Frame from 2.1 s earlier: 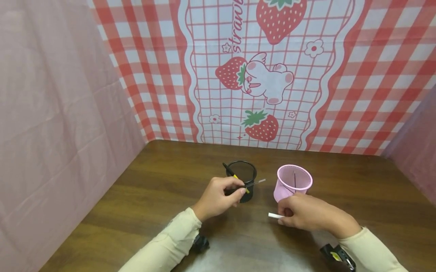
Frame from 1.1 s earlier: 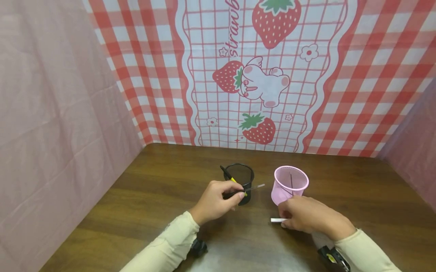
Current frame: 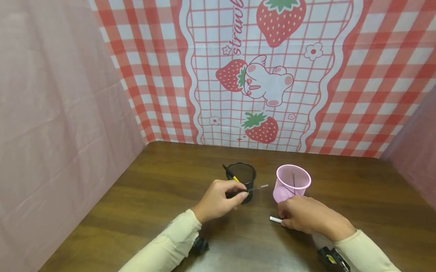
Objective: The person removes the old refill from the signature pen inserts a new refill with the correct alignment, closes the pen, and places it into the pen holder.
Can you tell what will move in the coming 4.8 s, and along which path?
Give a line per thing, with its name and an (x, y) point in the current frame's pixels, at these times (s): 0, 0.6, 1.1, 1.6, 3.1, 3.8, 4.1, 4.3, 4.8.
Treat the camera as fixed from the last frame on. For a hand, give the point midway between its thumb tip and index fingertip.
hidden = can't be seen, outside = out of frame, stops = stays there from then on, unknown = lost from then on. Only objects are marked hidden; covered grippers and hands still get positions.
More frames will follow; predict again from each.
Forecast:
thin pen refill: (253, 189) (252, 190) (254, 194) (255, 198) (257, 200) (256, 198) stops
left hand: (251, 193) (251, 194) (253, 196) (253, 201) (256, 201) (254, 199) stops
right hand: (285, 222) (280, 213) (278, 208) (272, 202) (269, 203) stops

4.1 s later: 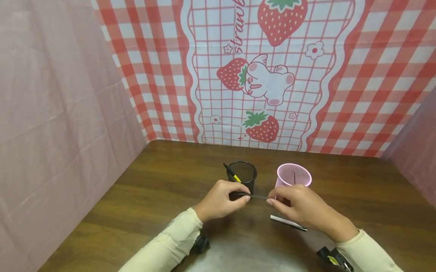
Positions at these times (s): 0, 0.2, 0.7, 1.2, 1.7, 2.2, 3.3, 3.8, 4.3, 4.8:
black pen grip section: (238, 195) (239, 194) (238, 192) (237, 192) (237, 192) (236, 192) (233, 189) (231, 187) stops
left hand: (254, 196) (254, 196) (254, 195) (251, 195) (251, 194) (251, 194) (248, 192) (245, 189) stops
right hand: (272, 201) (271, 202) (270, 203) (270, 202) (273, 201) (277, 201) (279, 201) (280, 200) stops

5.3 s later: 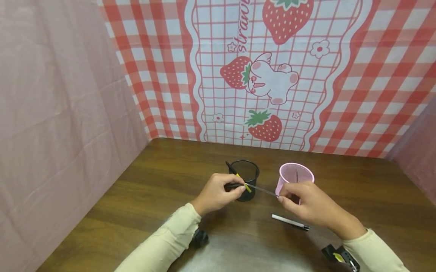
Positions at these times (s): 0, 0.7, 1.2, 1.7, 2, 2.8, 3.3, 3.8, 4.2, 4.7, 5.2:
thin pen refill: (263, 190) (259, 199) (260, 209) (260, 218) (261, 220) (262, 221) stops
right hand: (285, 201) (279, 207) (276, 214) (276, 222) (278, 225) (280, 227) (279, 227) (278, 218) (278, 206) (287, 194) (292, 186)

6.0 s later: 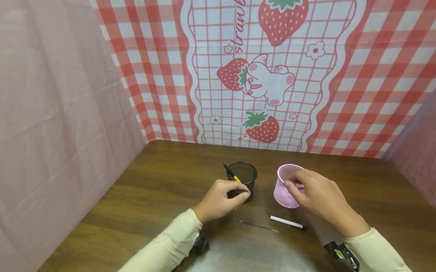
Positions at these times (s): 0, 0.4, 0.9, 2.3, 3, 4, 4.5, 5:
right hand: (291, 184) (292, 189) (291, 194) stops

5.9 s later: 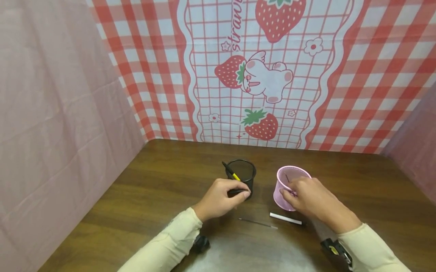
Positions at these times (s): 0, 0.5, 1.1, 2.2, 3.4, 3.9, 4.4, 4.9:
thin pen refill: hidden hidden hidden hidden (294, 179) (302, 172) (303, 169) (300, 168)
right hand: (290, 195) (291, 195) (292, 194) (287, 195) (295, 175) (304, 167) stops

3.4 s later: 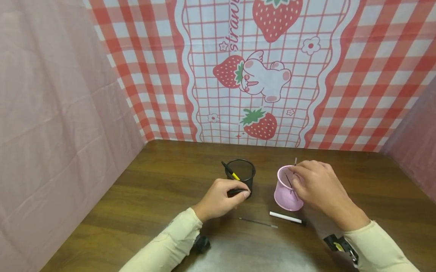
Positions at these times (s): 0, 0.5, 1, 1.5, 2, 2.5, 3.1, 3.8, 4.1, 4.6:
thin pen refill: (293, 178) (301, 170) (302, 168) (298, 167) (294, 170) (294, 172) (293, 173) (291, 175) (289, 175) (286, 176)
right hand: (293, 174) (303, 166) (307, 164) (306, 166) (300, 173) (300, 174) (299, 176) (296, 178) (293, 177) (292, 181)

